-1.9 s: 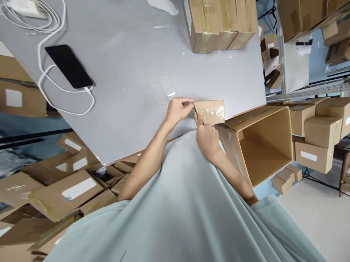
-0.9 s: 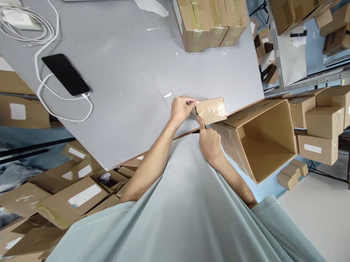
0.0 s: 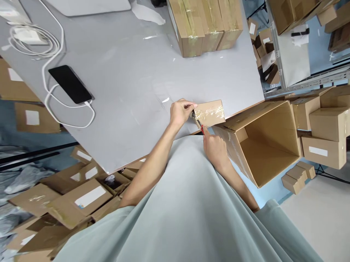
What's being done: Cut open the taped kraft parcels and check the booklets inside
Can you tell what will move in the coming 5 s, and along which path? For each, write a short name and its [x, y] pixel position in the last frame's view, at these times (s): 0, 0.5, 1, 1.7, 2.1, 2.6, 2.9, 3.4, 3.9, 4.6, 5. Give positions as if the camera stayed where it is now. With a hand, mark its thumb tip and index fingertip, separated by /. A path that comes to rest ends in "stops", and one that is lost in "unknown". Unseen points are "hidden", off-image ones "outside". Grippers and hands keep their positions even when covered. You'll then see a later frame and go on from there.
small taped kraft box: [209, 114] [209, 114] [207, 114] [197, 106] [193, 102] [196, 105] [192, 103] [189, 103] [187, 104] [190, 106] [192, 107]
red and black utility knife: [202, 129] [206, 132] [227, 108] [215, 101] [217, 94] [218, 105] [214, 109] [214, 110] [211, 109] stops
left hand: [196, 105]/[197, 106] [194, 105]/[196, 106] [195, 115]/[192, 111] [189, 119]/[184, 115] [179, 107]/[178, 105] [199, 100]/[197, 93] [206, 102]/[202, 96] [209, 108]/[202, 100] [207, 107]/[202, 97] [209, 112]/[204, 101] [211, 114]/[206, 102]
right hand: [208, 139]/[204, 125] [210, 136]/[207, 124] [224, 114]/[230, 102] [211, 105]/[215, 95] [214, 99]/[215, 94] [216, 109]/[216, 103] [215, 111]/[214, 103] [215, 115]/[216, 106] [212, 117]/[213, 103] [209, 113]/[213, 102] [212, 116]/[214, 105]

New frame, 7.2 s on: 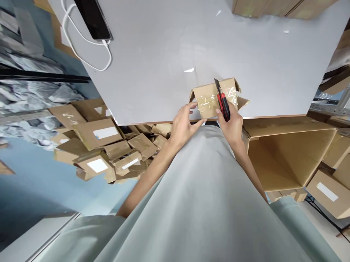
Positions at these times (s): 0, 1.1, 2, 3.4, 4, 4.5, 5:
small taped kraft box: [215, 99] [216, 100] [192, 97] [200, 102] [204, 93] stops
red and black utility knife: [223, 103] [268, 102] [255, 104] stops
left hand: [206, 120]/[198, 104] [204, 116]/[184, 91] [169, 101]/[166, 92] [193, 87]/[198, 67] [191, 70]/[192, 43] [198, 92]/[204, 88] [207, 108]/[210, 97]
right hand: [218, 108]/[219, 98] [262, 107]/[267, 99] [222, 97]/[218, 92] [220, 121]/[222, 115] [218, 113]/[222, 110] [217, 108]/[225, 97] [224, 102]/[227, 92]

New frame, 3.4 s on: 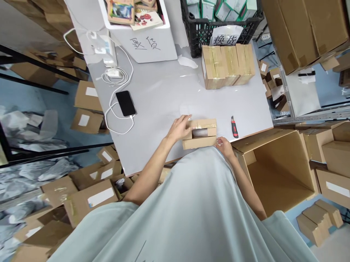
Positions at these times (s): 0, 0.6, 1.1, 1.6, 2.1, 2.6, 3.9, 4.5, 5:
small taped kraft box: [200, 134] [200, 128] [200, 129] [199, 129] [199, 128] [199, 128] [194, 125] stops
white foam wrapping sheet: [200, 132] [200, 132] [200, 132] [200, 132] [221, 125] [216, 126] [204, 153] [201, 163] [224, 156]
peach illustrated booklet: hidden hidden hidden hidden hidden hidden [201, 133] [203, 140] [208, 134]
left hand: [193, 127]/[194, 116] [190, 118]/[187, 105] [197, 128]/[200, 125] [204, 138]/[204, 130] [210, 129]/[212, 127] [205, 131]/[201, 127] [191, 130]/[191, 121] [191, 124]/[191, 120] [212, 145]/[206, 132]
right hand: [216, 145]/[216, 141] [213, 140]/[215, 137] [211, 136]/[214, 128] [215, 130]/[214, 125] [221, 130]/[219, 128] [221, 131]/[219, 129] [229, 121]/[230, 118] [208, 138]/[208, 138] unknown

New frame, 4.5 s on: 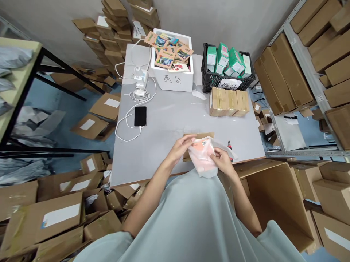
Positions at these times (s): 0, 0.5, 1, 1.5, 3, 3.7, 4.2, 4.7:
white foam wrapping sheet: [208, 156] [219, 156] [214, 152] [202, 146] [208, 161] [207, 152] [208, 154] [214, 156]
peach illustrated booklet: [203, 155] [208, 150] [196, 150] [199, 147] [198, 149] [181, 143] [170, 151] [171, 151]
left hand: [196, 139]/[196, 137] [210, 160]/[207, 149] [194, 152]/[193, 149] [194, 146]/[190, 141] [200, 152]/[199, 152] [171, 144]/[173, 146] [168, 148]/[163, 145] [210, 168]/[205, 137]

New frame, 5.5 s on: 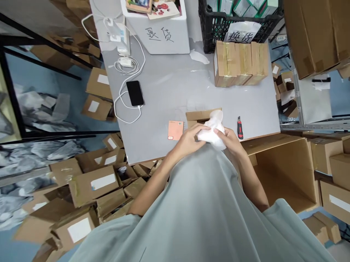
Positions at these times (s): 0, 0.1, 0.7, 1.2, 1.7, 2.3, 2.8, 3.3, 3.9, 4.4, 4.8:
white foam wrapping sheet: [213, 131] [209, 127] [202, 130] [202, 128] stops
peach illustrated booklet: [176, 130] [176, 130] [176, 130] [176, 131] [176, 131] [180, 127] [203, 127] [217, 128] [224, 129] [219, 141] [207, 152]
left hand: [206, 140]/[212, 129] [202, 133]/[207, 127] [200, 132]/[202, 126] [175, 130]/[172, 126] [181, 131]/[169, 127] [174, 131]/[173, 132] [195, 133]/[194, 127] [212, 131]/[208, 128] [222, 131]/[216, 129] [213, 146]/[212, 143] [196, 157]/[204, 150]
right hand: [214, 129]/[211, 130] [211, 132]/[213, 117] [200, 130]/[202, 128] [203, 131]/[202, 133] [205, 131]/[203, 130] [199, 119]/[191, 130] [212, 137]/[212, 135] [228, 133]/[226, 132] [234, 134]/[231, 135] [232, 146]/[229, 146] [215, 162]/[214, 156]

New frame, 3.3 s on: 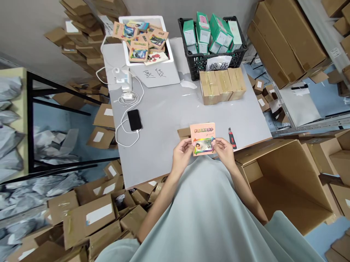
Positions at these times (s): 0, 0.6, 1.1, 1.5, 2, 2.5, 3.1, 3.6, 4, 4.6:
peach illustrated booklet: [203, 139] [213, 139] [206, 151] [191, 165] [200, 152] [205, 150] [209, 150] [214, 151] [213, 151] [212, 148]
left hand: [196, 142]/[195, 140] [207, 141]/[203, 141] [198, 156]/[199, 154] [181, 168]/[192, 160] [192, 155]/[190, 147] [200, 151]/[199, 154] [206, 151]/[205, 152] [204, 150]/[202, 147] [208, 153]/[206, 152] [214, 161]/[214, 157]
right hand: [211, 142]/[212, 142] [219, 143]/[218, 144] [216, 154]/[216, 154] [200, 170]/[203, 166] [205, 155]/[208, 157] [212, 157]/[212, 150] [210, 156]/[211, 148] [220, 151]/[215, 151] [219, 151]/[215, 149] [211, 154]/[209, 154]

